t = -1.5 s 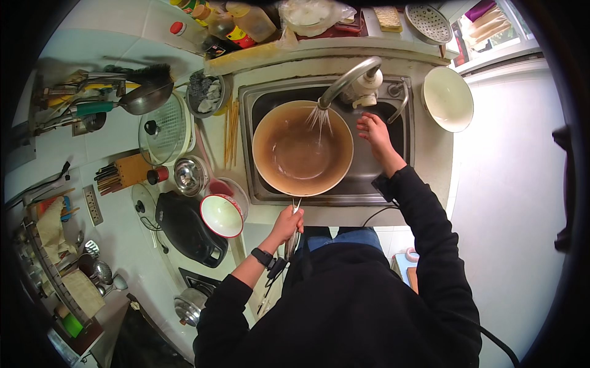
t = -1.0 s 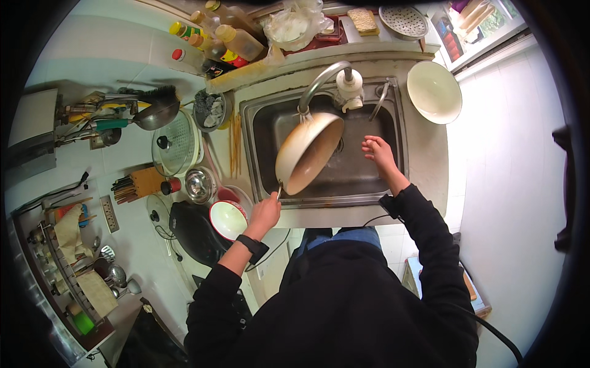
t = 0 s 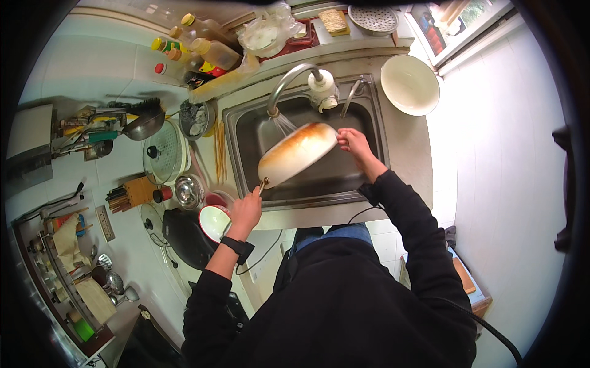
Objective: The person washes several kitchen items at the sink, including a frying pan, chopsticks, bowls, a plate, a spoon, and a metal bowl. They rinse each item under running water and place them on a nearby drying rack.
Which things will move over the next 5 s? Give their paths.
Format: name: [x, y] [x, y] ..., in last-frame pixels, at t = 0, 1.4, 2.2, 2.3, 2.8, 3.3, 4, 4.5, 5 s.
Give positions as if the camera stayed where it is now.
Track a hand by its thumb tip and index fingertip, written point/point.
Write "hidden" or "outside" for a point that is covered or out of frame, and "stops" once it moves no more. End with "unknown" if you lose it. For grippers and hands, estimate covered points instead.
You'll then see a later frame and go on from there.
cream and tan frying pan: [298, 155] [281, 153] [284, 154] [287, 150] [278, 138] [282, 156] [276, 157] [274, 153] [278, 166]
left hand: [259, 199]/[256, 188] [289, 214]/[287, 214] [287, 213]/[286, 213] [290, 210]/[289, 211] [281, 199]/[278, 199] [282, 215]/[280, 215] [288, 211]/[290, 220] [280, 210]/[283, 213] [259, 216]/[256, 216]
right hand: [343, 133]/[338, 131] [318, 108]/[316, 110] [324, 109]/[331, 108] [325, 109]/[330, 107] [326, 108]/[328, 111] [316, 115]/[320, 116] [300, 167]/[295, 150] [286, 204]/[283, 187] [312, 137]/[294, 143]

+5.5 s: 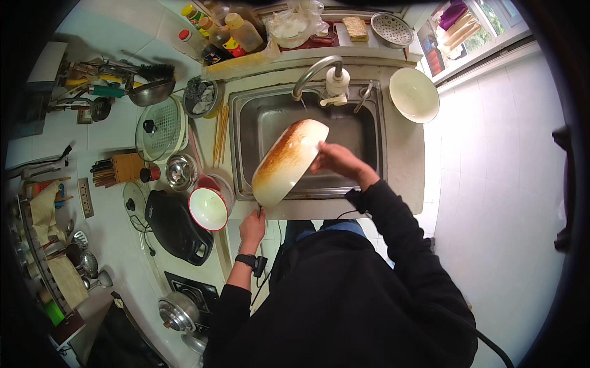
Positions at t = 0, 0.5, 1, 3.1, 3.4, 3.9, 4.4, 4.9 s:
cream and tan frying pan: [289, 163] [278, 162] [281, 163] [275, 363] [260, 367] [211, 349] [203, 337] [200, 348]
large steel basin: hidden hidden hidden [201, 337] [208, 330] [238, 321] [269, 316] [291, 277]
left hand: [263, 211]/[259, 218] [260, 213]/[256, 221] [255, 212]/[252, 219] [306, 362]/[311, 362] outside [238, 358]/[242, 359] [227, 349]/[230, 349] [237, 342]/[233, 339]
right hand: [322, 142]/[313, 155] [319, 102]/[316, 106] [324, 123]/[317, 132] [205, 337]/[209, 332] [212, 327]/[216, 325] [272, 324]/[274, 320] [309, 319]/[310, 317] [331, 289]/[331, 287]

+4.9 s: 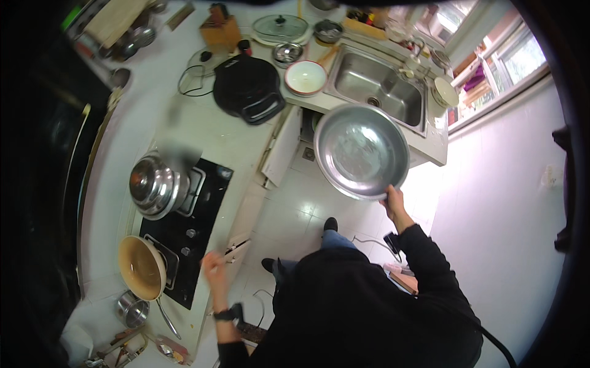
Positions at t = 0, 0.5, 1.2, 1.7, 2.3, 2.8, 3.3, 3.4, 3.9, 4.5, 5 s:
large steel basin: [361, 152] [377, 98] [360, 110] [369, 93] stops
bunch of wooden chopsticks: [327, 54] [327, 54] [327, 54] [324, 59] [372, 69] [388, 70] [384, 61] [385, 64] [391, 69] [389, 71] [392, 74]
left hand: [219, 259]/[214, 254] [356, 109]/[352, 102] [324, 64]/[317, 61] [316, 68]/[311, 66] [366, 79]/[365, 80] [384, 84]/[383, 85] [382, 52]/[382, 58] [384, 55]/[384, 61] [388, 79]/[387, 87] [388, 82]/[391, 89] [388, 89]/[385, 94]
right hand: [387, 187]/[384, 189] [401, 122]/[399, 125] [385, 121]/[386, 127] [398, 79]/[392, 79] [406, 79]/[400, 76] [388, 61]/[387, 66] [401, 87]/[396, 89] [399, 89]/[392, 88] [389, 67]/[385, 67] [388, 65]/[384, 66] [395, 65]/[395, 69]

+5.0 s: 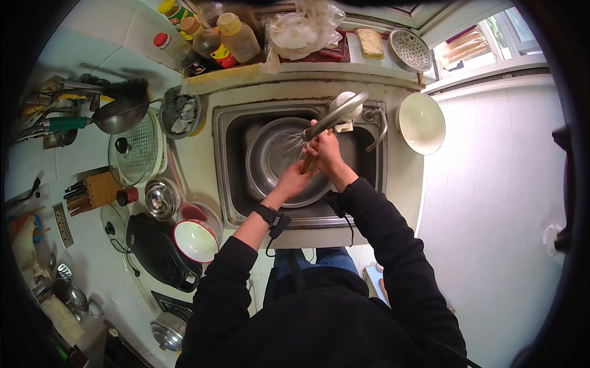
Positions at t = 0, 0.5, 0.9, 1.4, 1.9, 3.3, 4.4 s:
bunch of wooden chopsticks: [310, 158] [301, 154] [287, 131] [299, 148] [293, 154] [294, 180] [252, 348]
left hand: [313, 169]/[311, 174] [309, 156]/[305, 151] [279, 113]/[286, 123] [307, 152]/[312, 153] [300, 161]/[307, 162] [284, 188]/[265, 171] [274, 363]/[275, 361]
right hand: [312, 124]/[314, 135] [295, 141]/[295, 140] [332, 158]/[322, 159] [338, 136]/[333, 134] [334, 126]/[329, 127] [283, 189]/[288, 190] [247, 366]/[249, 364]

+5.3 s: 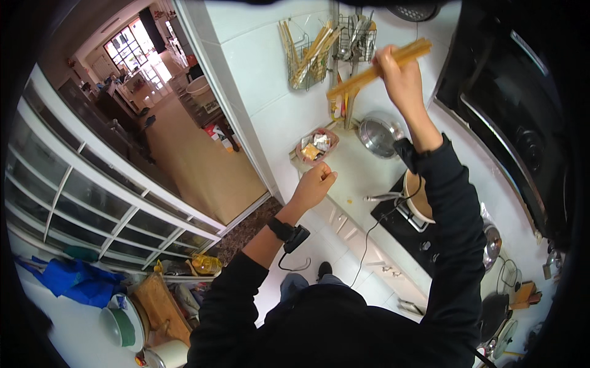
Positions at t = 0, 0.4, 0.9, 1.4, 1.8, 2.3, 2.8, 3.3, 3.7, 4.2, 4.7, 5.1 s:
bunch of wooden chopsticks: [379, 70] [321, 39] [318, 55] [318, 55] hidden hidden hidden hidden hidden hidden hidden hidden
white bowl with red rim: [474, 360] [474, 360] [474, 360] [474, 360] [474, 360] [471, 358] outside outside outside outside outside outside
left hand: [335, 174]/[326, 178] [326, 134]/[322, 133] [350, 187]/[348, 184] [401, 335]/[403, 331] outside/[430, 367] [462, 353]/[457, 355] [465, 363]/[460, 361] outside outside outside outside outside
right hand: [381, 53]/[377, 64] [308, 23]/[320, 29] [326, 46]/[339, 34] [424, 337]/[426, 338] outside outside outside outside outside outside outside outside

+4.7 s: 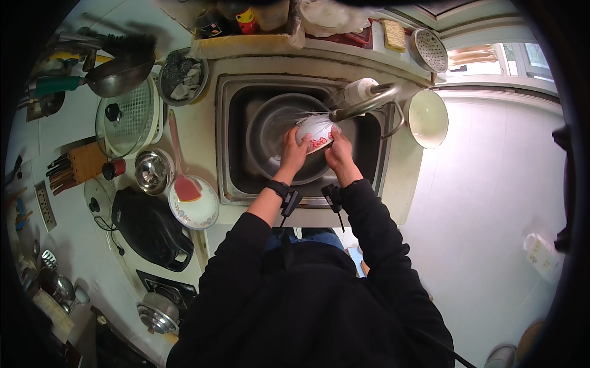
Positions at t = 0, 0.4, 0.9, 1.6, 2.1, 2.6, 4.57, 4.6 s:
white bowl with red rim: [315, 133] [302, 133] [293, 130] [304, 124] [290, 139] [296, 143] [376, 330] [377, 331]
left hand: [308, 136]/[295, 126] [288, 141]/[279, 129] [277, 149]/[282, 150] [289, 143]/[294, 142] [274, 158]/[280, 158] [268, 151]/[267, 137] [374, 315]/[377, 310] [375, 317]/[379, 312]
right hand: [335, 127]/[328, 126] [305, 121]/[299, 121] [317, 137]/[316, 137] [342, 120]/[338, 118] [335, 109]/[329, 112] [318, 137]/[319, 131] [362, 326]/[362, 323] [364, 327]/[364, 324]

